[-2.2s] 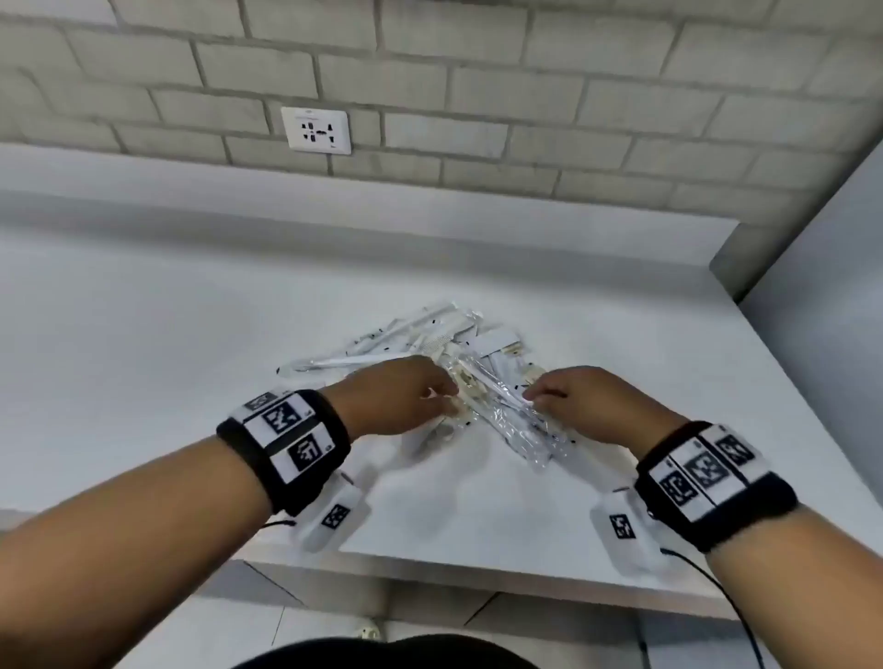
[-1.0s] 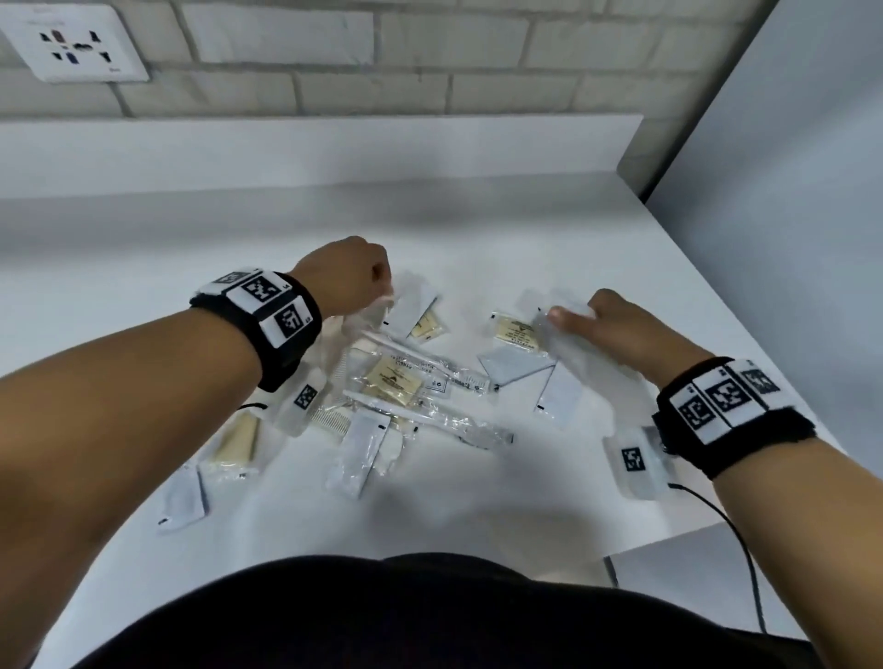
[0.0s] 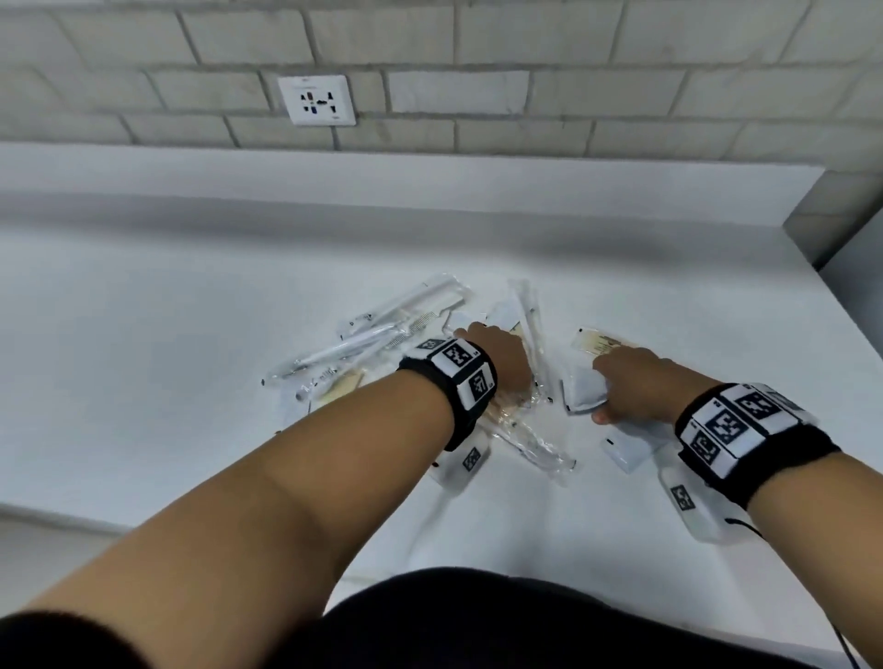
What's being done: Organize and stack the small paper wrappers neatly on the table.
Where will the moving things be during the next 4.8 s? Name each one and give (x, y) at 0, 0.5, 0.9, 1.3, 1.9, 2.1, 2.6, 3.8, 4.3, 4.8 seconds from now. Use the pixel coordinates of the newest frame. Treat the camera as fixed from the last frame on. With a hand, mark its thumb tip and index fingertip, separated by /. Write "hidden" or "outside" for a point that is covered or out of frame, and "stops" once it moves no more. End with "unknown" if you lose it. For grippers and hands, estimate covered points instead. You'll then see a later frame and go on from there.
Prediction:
stack of white sachets with printed borders: (584, 390) (596, 331) (435, 358) (437, 425) (531, 340) (538, 331) (549, 330) (464, 314) (419, 261) (476, 229)
toothbrush in clear wrapper: (524, 439) (524, 439) (524, 439) (518, 431) (507, 417) (506, 414) (506, 414) (506, 414) hidden hidden
left hand: (521, 387)/(509, 367) (475, 256)/(475, 262) (416, 362)/(407, 340) (387, 352)/(395, 355) (441, 371)/(431, 346) (450, 377)/(444, 341) (464, 372)/(459, 355) (372, 340)/(356, 322) (405, 268)/(418, 262) (376, 261)/(375, 237)
right hand: (590, 417)/(602, 389) (587, 358)/(604, 328) (408, 373)/(414, 367) (451, 430)/(405, 398) (515, 349)/(516, 366) (510, 316)/(509, 335) (536, 310)/(535, 323) (441, 297)/(452, 302) (394, 226)/(404, 232) (483, 196)/(459, 218)

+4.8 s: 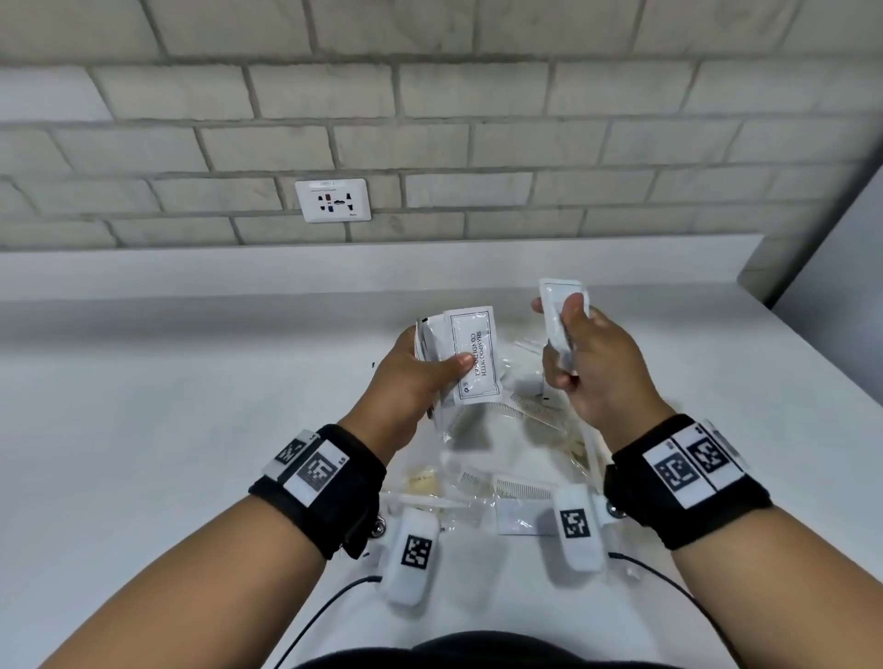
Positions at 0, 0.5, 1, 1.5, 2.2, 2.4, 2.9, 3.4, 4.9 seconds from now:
stack of white sachets with printed borders: (561, 320) (515, 361) (456, 368) (517, 360) (445, 360) (447, 362) (424, 419) (444, 391) (460, 360)
left hand: (469, 359)/(458, 334) (433, 365)/(437, 352) (446, 354)/(450, 364) (422, 362)/(423, 350) (413, 370)/(419, 353) (422, 356)/(435, 345) (404, 330)/(417, 314) (395, 372)/(400, 354) (425, 332)/(422, 350)
right hand: (571, 292)/(538, 310) (511, 340)/(508, 347) (478, 361)/(460, 367) (523, 331)/(520, 346) (445, 328)/(458, 339) (453, 328)/(457, 335) (417, 379)/(418, 383) (444, 376)/(448, 380) (439, 351)/(438, 337)

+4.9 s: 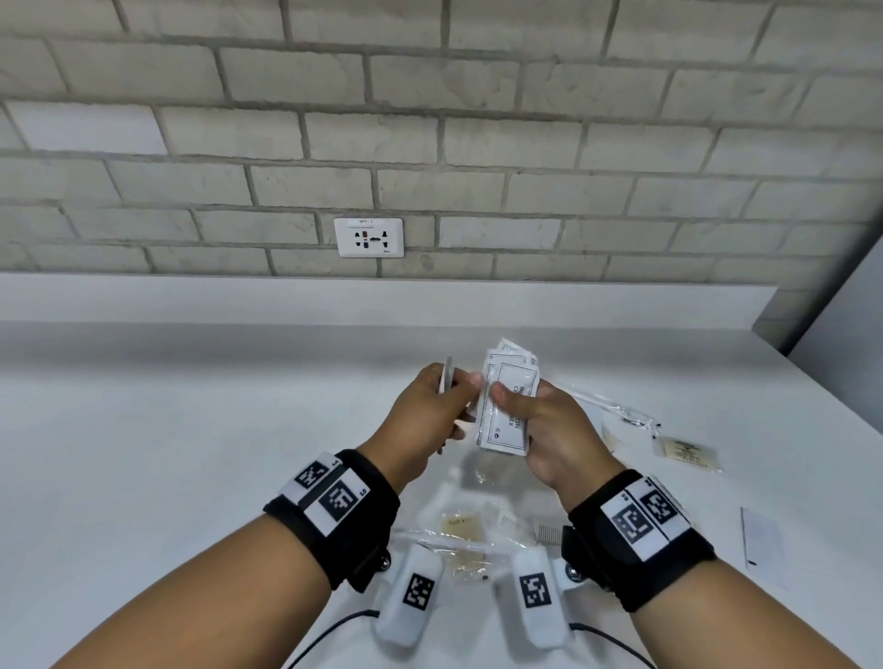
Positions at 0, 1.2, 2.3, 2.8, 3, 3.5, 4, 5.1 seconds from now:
stack of white sachets with printed borders: (508, 399) (495, 394) (479, 372) (487, 395) (494, 386) (498, 398) (499, 415) (576, 369)
left hand: (477, 369)/(470, 388) (450, 328)/(463, 330) (506, 340)/(532, 348) (511, 392)/(527, 379) (519, 386)/(539, 384) (543, 397)/(549, 399) (547, 402)/(554, 410) (618, 352)/(540, 321)
right hand: (488, 389)/(484, 375) (477, 397)/(470, 368) (489, 339)/(502, 311) (475, 467)/(488, 298) (478, 459)/(487, 302) (473, 479)/(475, 315) (473, 467)/(458, 353) (608, 439)/(615, 400)

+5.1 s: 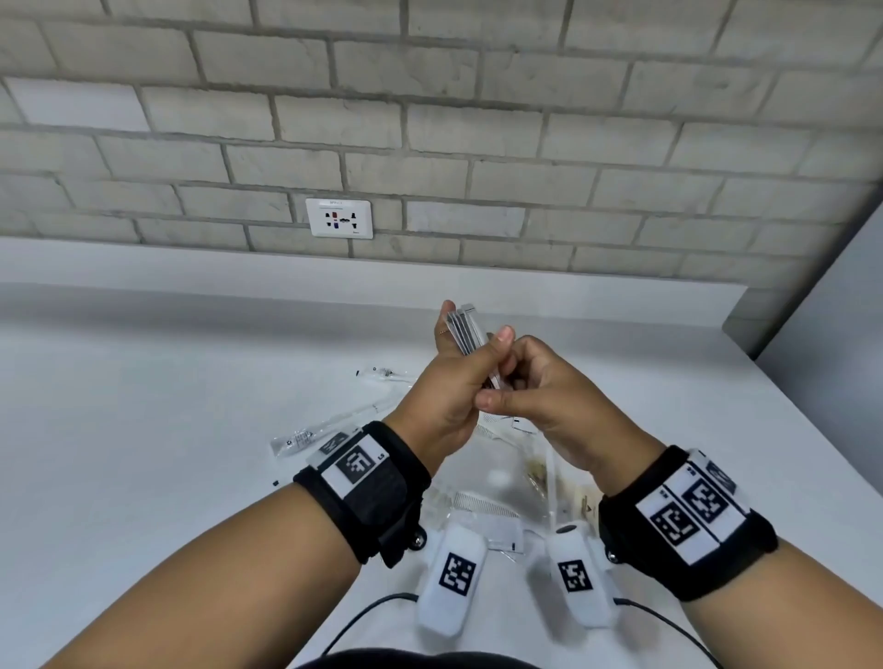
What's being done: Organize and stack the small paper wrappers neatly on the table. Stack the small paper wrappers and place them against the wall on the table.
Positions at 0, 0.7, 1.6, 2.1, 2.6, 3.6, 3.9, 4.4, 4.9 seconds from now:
stack of white sachets with printed borders: (473, 345) (432, 369) (368, 338) (375, 321) (377, 306) stops
left hand: (511, 331)/(459, 302) (431, 346)/(420, 317) (358, 352)/(359, 329) (361, 333)/(357, 314) (359, 315)/(358, 303) (374, 349)/(378, 344) (395, 397)/(396, 391) (324, 535)/(367, 516) (376, 552)/(358, 540)
right hand: (476, 406)/(503, 375) (439, 406)/(455, 378) (376, 352)/(376, 330) (385, 338)/(396, 312) (399, 313)/(399, 309) (430, 368)/(420, 367) (449, 404)/(435, 396) (478, 541)/(484, 519) (528, 496)/(523, 495)

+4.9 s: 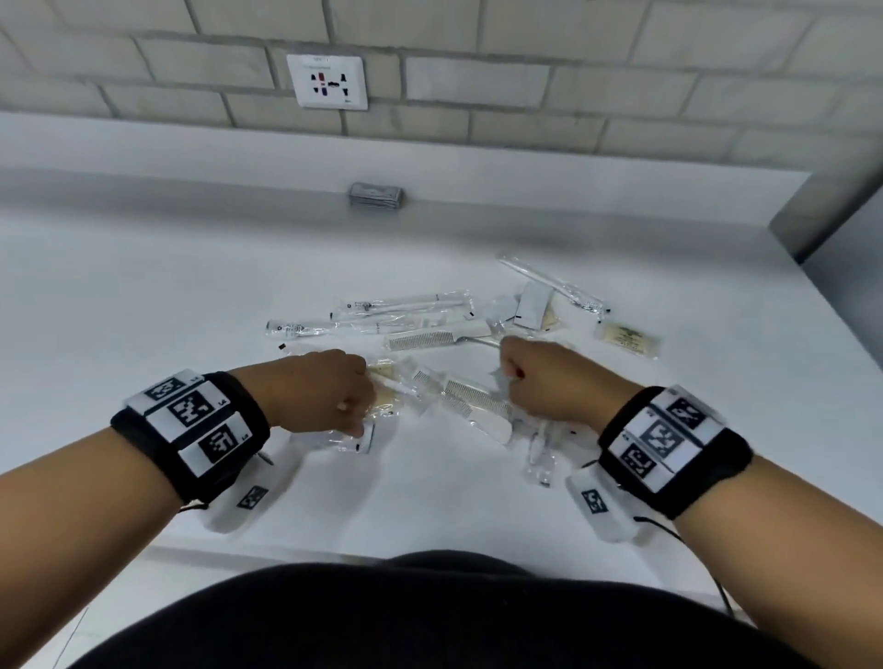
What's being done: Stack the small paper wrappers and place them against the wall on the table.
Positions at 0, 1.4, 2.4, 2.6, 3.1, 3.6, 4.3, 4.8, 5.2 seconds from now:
bunch of white toothpaste sachets: hidden (604, 309) (479, 217) (438, 235) (393, 235) (407, 231) (405, 215) (453, 210) (428, 250)
left hand: (363, 432)/(344, 419) (532, 290)/(505, 285) (510, 270)/(504, 224) (470, 246)/(461, 207) (394, 208)/(425, 226) (414, 220)/(432, 213) (387, 221)/(399, 233) (379, 243)/(369, 236) (386, 274)/(373, 275)
right hand: (520, 386)/(514, 383) (618, 328)/(586, 311) (474, 178)/(466, 206) (450, 138)/(416, 195) (397, 242)/(409, 240) (419, 244)/(432, 220) (403, 224)/(399, 222) (444, 216)/(444, 211) (422, 254)/(412, 242)

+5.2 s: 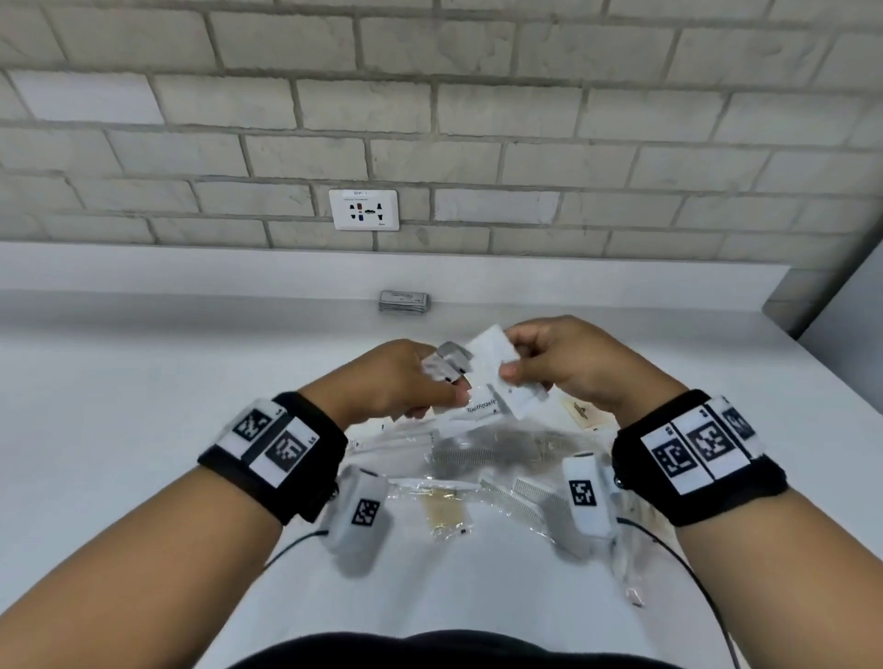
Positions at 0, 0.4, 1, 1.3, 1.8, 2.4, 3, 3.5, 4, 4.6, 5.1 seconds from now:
bunch of white toothpaste sachets: (504, 370) (482, 387) (465, 385) (484, 337) (539, 344) (502, 335) (489, 334) (467, 388) (478, 384) (495, 365) (507, 362)
left hand: (467, 396)/(451, 396) (454, 378)/(446, 373) (449, 329)/(456, 311) (416, 320)/(442, 335) (441, 361)/(440, 353) (459, 340)/(472, 354) (432, 340)/(446, 373) (435, 348)/(431, 358) (431, 361)/(429, 346) (414, 325)/(445, 360) (435, 361)/(420, 356)
right hand: (498, 373)/(488, 362) (474, 390)/(475, 390) (443, 386)/(442, 371) (490, 343)/(495, 351) (527, 346)/(529, 342) (485, 331)/(484, 328) (486, 335)/(496, 340) (485, 381)/(464, 375) (483, 392)/(478, 386) (478, 361)/(477, 352) (492, 358)/(487, 345)

